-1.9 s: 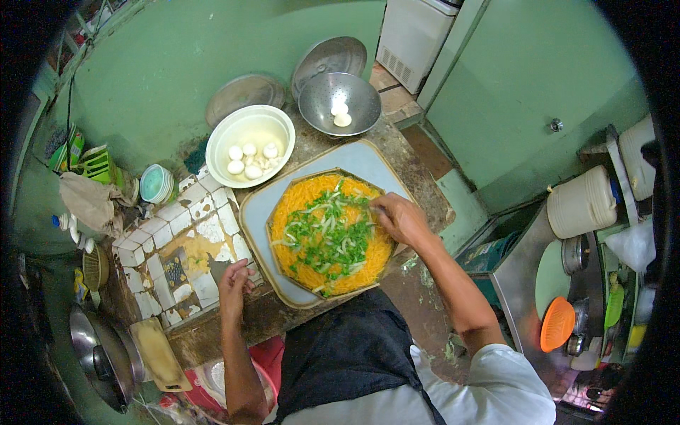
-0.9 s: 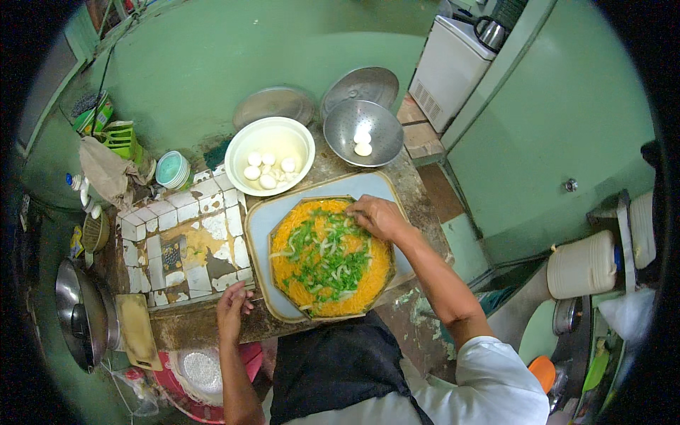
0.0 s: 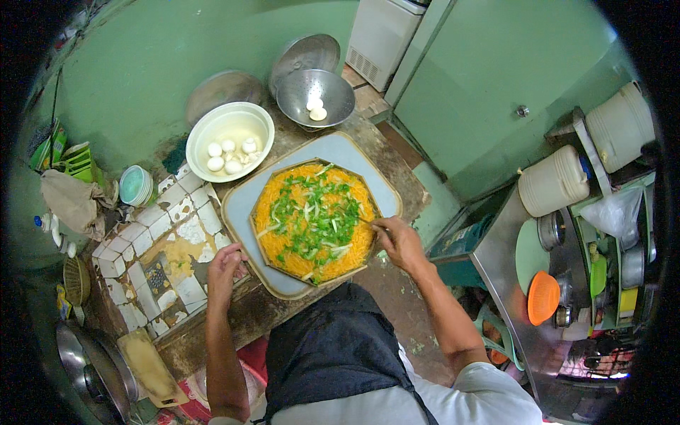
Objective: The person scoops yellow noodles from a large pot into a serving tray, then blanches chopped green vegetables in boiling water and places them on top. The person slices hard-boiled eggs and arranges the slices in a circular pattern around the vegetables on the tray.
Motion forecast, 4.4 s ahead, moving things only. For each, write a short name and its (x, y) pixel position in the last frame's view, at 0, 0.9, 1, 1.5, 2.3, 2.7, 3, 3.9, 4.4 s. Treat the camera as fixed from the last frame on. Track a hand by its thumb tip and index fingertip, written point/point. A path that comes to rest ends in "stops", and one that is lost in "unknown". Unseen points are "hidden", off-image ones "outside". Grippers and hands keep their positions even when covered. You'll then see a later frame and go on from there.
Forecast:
small kitchen knife: (369, 222) (388, 228) (385, 239) (375, 248) (344, 255) (311, 241) (279, 242) (351, 175) (366, 264)
left hand: (236, 254)/(239, 246) (242, 269)/(244, 261) (245, 265)/(247, 258) (237, 268)/(240, 259) (227, 281)/(231, 271) (226, 280)/(229, 270) (220, 284)/(223, 274) (224, 278)/(226, 269) (231, 248)/(235, 240)
right hand: (382, 235)/(377, 224) (397, 239)/(391, 228) (399, 245)/(392, 236) (404, 257)/(395, 248) (360, 269)/(354, 256) (338, 260)/(331, 246) (303, 253)/(293, 242) (369, 190)/(359, 179) (383, 275)/(376, 264)

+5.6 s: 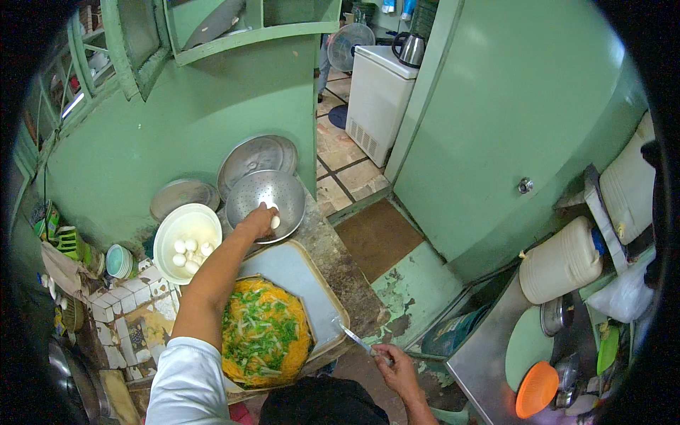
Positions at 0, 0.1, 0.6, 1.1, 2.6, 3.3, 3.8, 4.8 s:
small kitchen knife: (357, 340) (359, 338) (307, 319) (248, 373) (278, 397) (281, 387) (272, 382) (247, 394)
peeled hard-boiled egg: (271, 210) (273, 210) (268, 286) (232, 348) (262, 376) (263, 372) (252, 372) (233, 373)
left hand: (270, 230)/(275, 215) (272, 231)/(274, 216) (269, 300)/(273, 273) (231, 362)/(230, 336) (259, 378)/(264, 363) (263, 370)/(267, 359) (251, 371)/(256, 363) (234, 372)/(239, 364)
right hand: (378, 358)/(377, 349) (378, 357)/(377, 346) (313, 349)/(310, 342) (250, 393)/(257, 386) (288, 411)/(286, 400) (292, 402)/(287, 392) (283, 398)/(279, 390) (251, 407)/(253, 396)

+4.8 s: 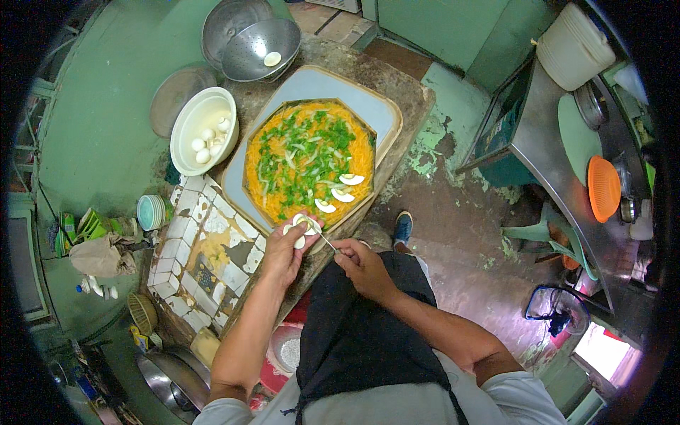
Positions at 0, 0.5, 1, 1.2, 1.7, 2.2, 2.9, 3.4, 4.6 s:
small kitchen knife: (329, 243) (308, 250) (291, 239) (313, 236) (388, 188) (382, 182) (385, 163) (365, 141) (351, 118)
peeled hard-boiled egg: (304, 227) (287, 224) (268, 222) (286, 221) (358, 192) (355, 193) (358, 179) (356, 164) (350, 144)
left hand: (304, 223)/(306, 214) (290, 221)/(292, 211) (274, 218)/(275, 208) (287, 217)/(286, 206) (356, 188)/(356, 180) (352, 188)/(347, 182) (356, 173)/(351, 168) (352, 158)/(348, 154) (343, 137)/(339, 138)
right hand: (340, 258)/(336, 244) (315, 265)/(311, 256) (299, 252)/(295, 243) (324, 250)/(320, 238) (403, 193)/(394, 185) (399, 182)/(390, 184) (402, 159)/(390, 159) (385, 129)/(380, 138) (369, 104)/(364, 112)

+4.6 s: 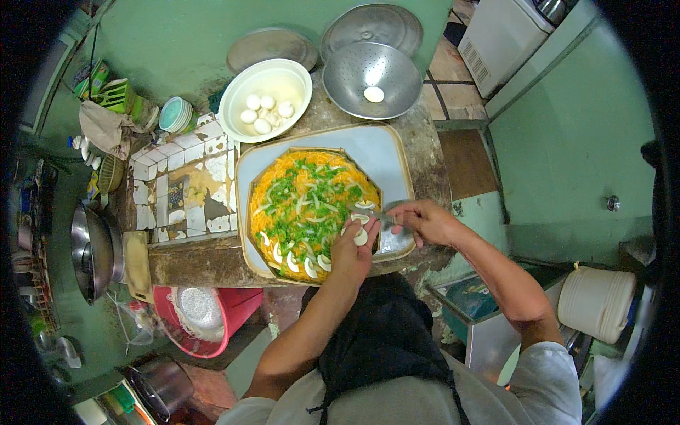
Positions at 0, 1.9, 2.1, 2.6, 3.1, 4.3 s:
small kitchen knife: (377, 217) (371, 261) (373, 259) (373, 290) (367, 289) (364, 210)
octagonal serving tray of yellow noodles: (314, 215) (314, 215) (314, 215) (315, 215) (319, 212) (294, 208)
peeled hard-boiled egg: (359, 228) (262, 233) (259, 233) (257, 156) (291, 141) (271, 258)
left hand: (359, 221)/(358, 214) (271, 241)/(265, 241) (266, 241)/(259, 243) (262, 155)/(271, 134) (290, 148)/(303, 140) (268, 256)/(278, 242)
right hand: (400, 222)/(392, 221) (380, 285)/(378, 275) (384, 277)/(380, 268) (360, 298)/(358, 289) (356, 291)/(354, 281) (370, 235)/(372, 216)

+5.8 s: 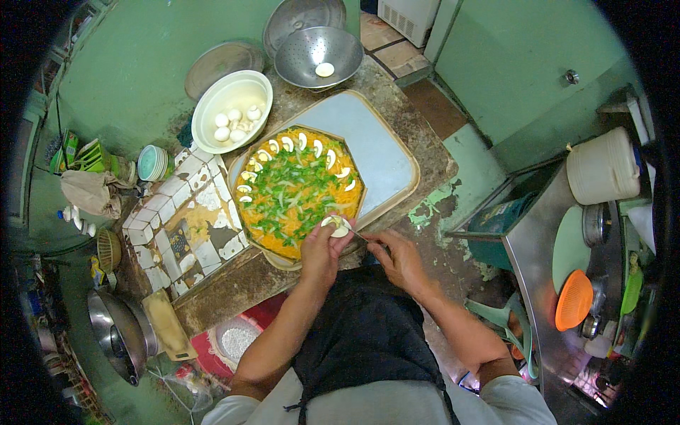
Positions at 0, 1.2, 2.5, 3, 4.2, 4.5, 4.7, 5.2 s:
small kitchen knife: (361, 237) (344, 228) (323, 267) (300, 257) (260, 261) (255, 250) (251, 252) (246, 237)
peeled hard-boiled egg: (336, 226) (325, 225) (302, 242) (286, 240) (256, 231) (249, 225) (248, 221) (245, 211)
left hand: (332, 224)/(336, 214) (320, 222)/(322, 212) (299, 241)/(302, 229) (284, 240)/(288, 230) (255, 231)/(260, 225) (248, 224)/(254, 219) (247, 222)/(253, 216) (241, 210)/(247, 205)
right hand: (374, 246)/(370, 235) (362, 241)/(356, 235) (325, 279)/(322, 267) (307, 280)/(305, 270) (257, 278)/(259, 266) (253, 264)/(256, 255) (248, 266)/(250, 255) (242, 248)/(246, 240)

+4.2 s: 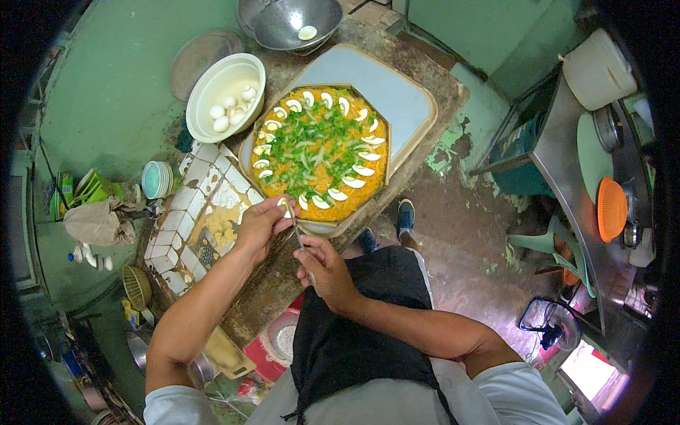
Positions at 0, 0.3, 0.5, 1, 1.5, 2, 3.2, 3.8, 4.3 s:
small kitchen knife: (299, 236) (289, 228) (285, 230) (276, 217) (267, 216) (320, 195) (424, 77) (335, 197) (314, 241)
peeled hard-boiled egg: (285, 207) (276, 203) (274, 200) (267, 191) (262, 187) hidden hidden hidden hidden
peeled hard-boiled egg: (307, 33) (307, 33) (307, 33) (307, 33) (307, 33) (307, 33) (301, 34) (310, 183) (300, 226)
left hand: (284, 207)/(288, 200) (274, 202)/(279, 196) (272, 200)/(277, 193) (263, 190)/(268, 185) (259, 188)/(266, 184) (274, 171)/(272, 167) (301, 27)/(297, 18) (307, 186)/(296, 167) (286, 232)/(286, 212)
right hand: (299, 254)/(299, 242) (291, 243)/(291, 233) (287, 245)/(285, 234) (275, 228)/(276, 220) (268, 229)/(269, 222) (332, 213)/(325, 204) (426, 91)/(415, 93) (343, 212)/(343, 202) (322, 248)/(320, 237)

